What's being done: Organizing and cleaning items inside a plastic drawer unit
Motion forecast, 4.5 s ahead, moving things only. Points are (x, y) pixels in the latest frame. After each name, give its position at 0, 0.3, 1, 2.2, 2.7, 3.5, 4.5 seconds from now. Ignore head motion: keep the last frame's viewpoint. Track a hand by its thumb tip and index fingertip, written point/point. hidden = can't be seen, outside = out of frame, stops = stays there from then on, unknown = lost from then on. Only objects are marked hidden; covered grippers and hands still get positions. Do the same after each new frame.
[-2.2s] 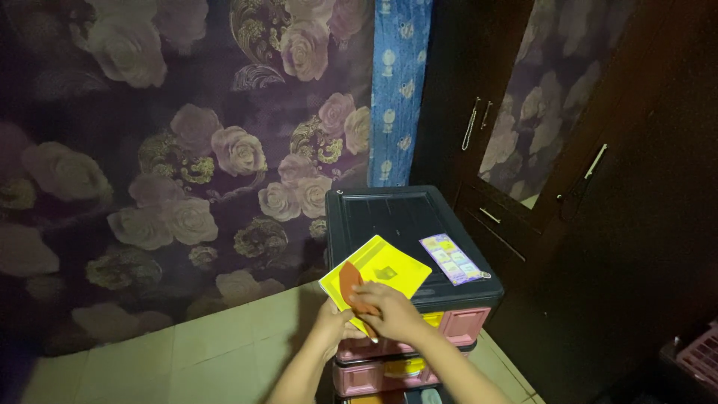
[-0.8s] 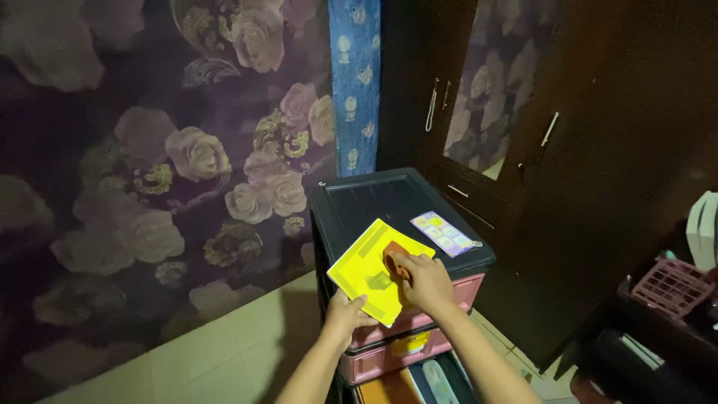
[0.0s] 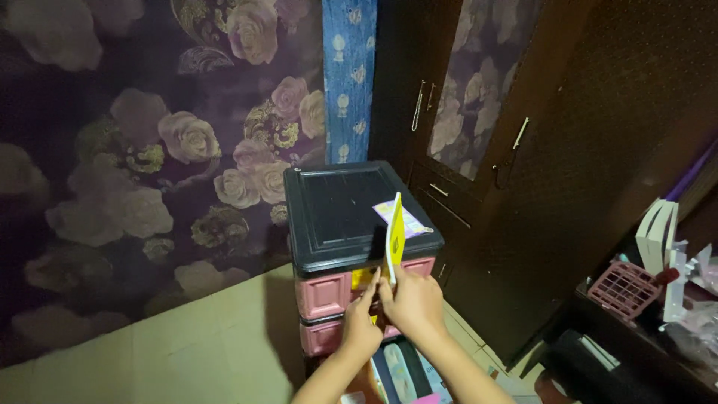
yellow notebook: (395, 238) (423, 278) (378, 385) (350, 390) (365, 401) (355, 385) (355, 385)
orange cloth: (411, 310) (445, 348) outside outside hidden hidden hidden
purple and yellow patterned card: (404, 220) (404, 220) (404, 220) (404, 220) (404, 220) (408, 226) (414, 299)
left hand: (387, 310)/(378, 269) (394, 325)/(397, 310) outside/(364, 385) (337, 403)/(333, 394) (353, 372)/(347, 358) (376, 315)/(374, 301) (375, 337)/(374, 322)
right hand: (381, 281)/(391, 277) (444, 313)/(442, 302) (405, 389)/(415, 390) (379, 398)/(389, 400) (401, 349)/(401, 340) (425, 274)/(421, 243) (431, 344)/(428, 331)

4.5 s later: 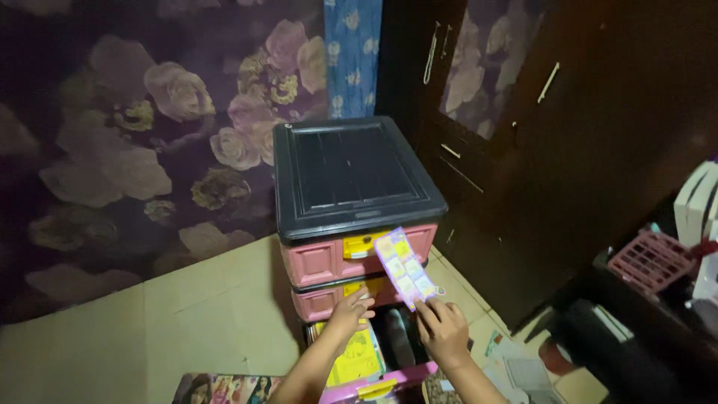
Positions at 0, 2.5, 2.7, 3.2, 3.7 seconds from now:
orange cloth: hidden (393, 376) (384, 365) (379, 358) (387, 380)
purple and yellow patterned card: (405, 267) (389, 332) (389, 332) hidden hidden
pink-fronted drawer with stationery: (371, 359) (365, 355) (357, 347) (354, 340) (358, 332)
right hand: (419, 313)/(415, 300) (405, 360)/(399, 360) (397, 349)/(390, 350) (385, 341)/(379, 338) (391, 359)/(395, 347)

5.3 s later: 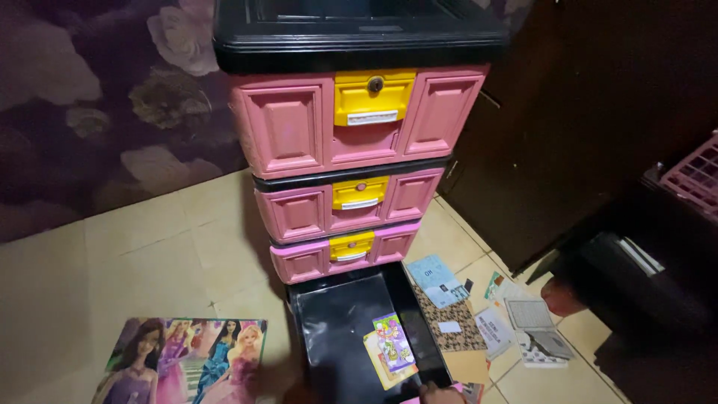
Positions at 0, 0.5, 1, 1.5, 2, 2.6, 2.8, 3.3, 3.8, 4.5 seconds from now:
black drawer with pink front: (365, 339) (429, 346) (560, 360) outside hidden hidden hidden hidden hidden hidden

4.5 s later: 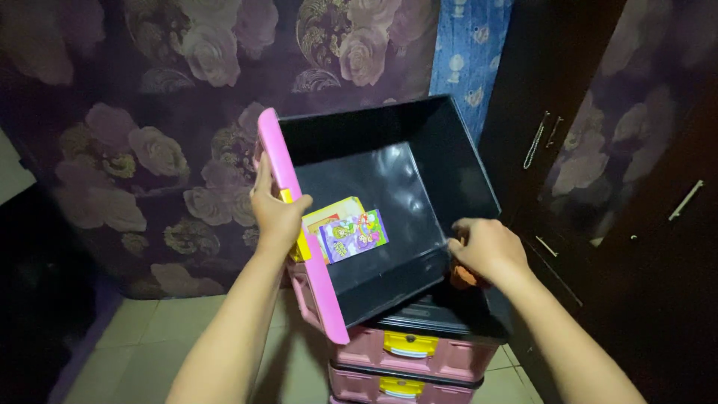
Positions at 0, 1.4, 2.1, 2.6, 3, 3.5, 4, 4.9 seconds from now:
orange cloth: (463, 275) (415, 254) (497, 332) (496, 325) (441, 303) (371, 258) (372, 278) (501, 335)
black drawer with pink front: (370, 213) (401, 209) (384, 198) (362, 184) (376, 192) (405, 202) (410, 208) (403, 205)
bunch of small colorful booklets: (346, 230) (387, 213) (504, 287) (497, 285) (485, 270) (472, 282) stops
small white scrap: hidden hidden hidden (325, 254) (325, 254) (337, 253) (348, 252) hidden
left hand: (307, 199)/(267, 152) (325, 211)/(293, 159) (320, 190)/(290, 144) (293, 193)/(275, 182) (300, 206)/(283, 196) (328, 217)/(297, 173) (332, 219)/(305, 174) (333, 199)/(305, 155)
right hand: (449, 244)/(456, 230) (414, 228)/(421, 220) (508, 306)/(497, 311) (510, 296)/(504, 296) (438, 272)/(434, 255) (322, 248)/(328, 248) (353, 252)/(352, 252) (484, 305)/(492, 304)

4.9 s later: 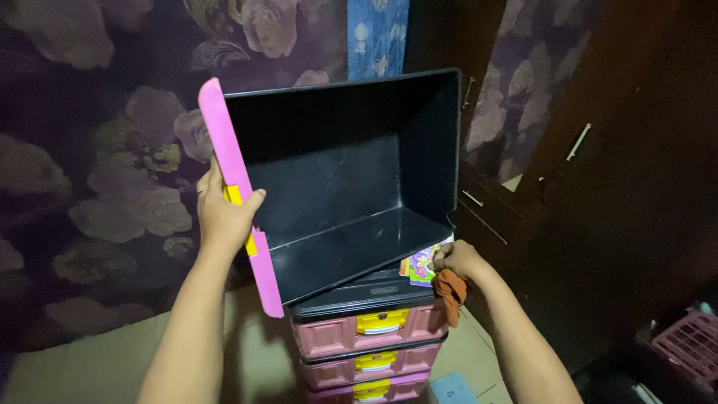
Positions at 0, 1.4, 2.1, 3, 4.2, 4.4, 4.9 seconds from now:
orange cloth: (450, 293) (262, 163) (382, 156) (387, 135) (390, 201) (336, 216) (385, 176)
black drawer with pink front: (339, 189) (337, 187) (331, 177) (349, 177) (344, 181) (337, 183) (344, 184)
left hand: (259, 196)/(215, 149) (243, 200)/(204, 150) (246, 200)/(207, 148) (256, 203)/(212, 153) (257, 208)/(211, 157) (257, 210)/(214, 159) (256, 215)/(220, 172)
right hand: (431, 269)/(438, 267) (281, 177)/(260, 157) (374, 174)/(378, 161) (353, 143)/(358, 143) (360, 208)/(374, 207) (310, 232)/(323, 223) (386, 189)/(387, 175)

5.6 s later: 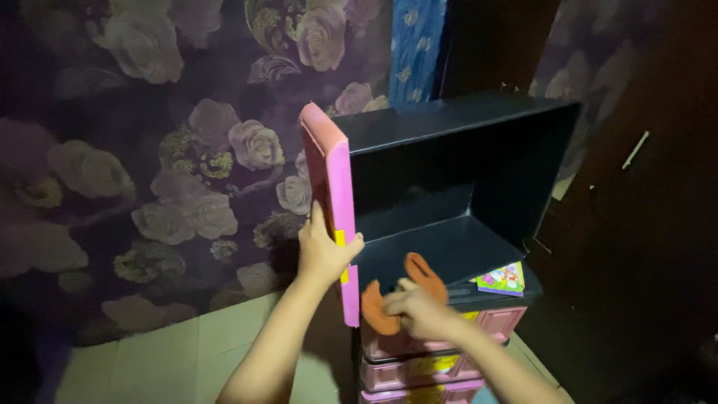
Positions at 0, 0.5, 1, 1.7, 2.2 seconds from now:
orange cloth: (398, 300) (417, 255) (404, 310) (425, 358) (391, 383)
black drawer with pink front: (429, 208) (430, 221) (435, 217) (394, 232) (281, 275)
left hand: (357, 236)/(315, 199) (361, 243)/(320, 196) (363, 227)/(308, 188) (323, 296)/(283, 277) (231, 401)/(197, 386)
right hand: (405, 320)/(388, 315) (395, 270)/(401, 262) (407, 321)/(405, 317) (414, 320)/(409, 325) (365, 351)/(361, 341)

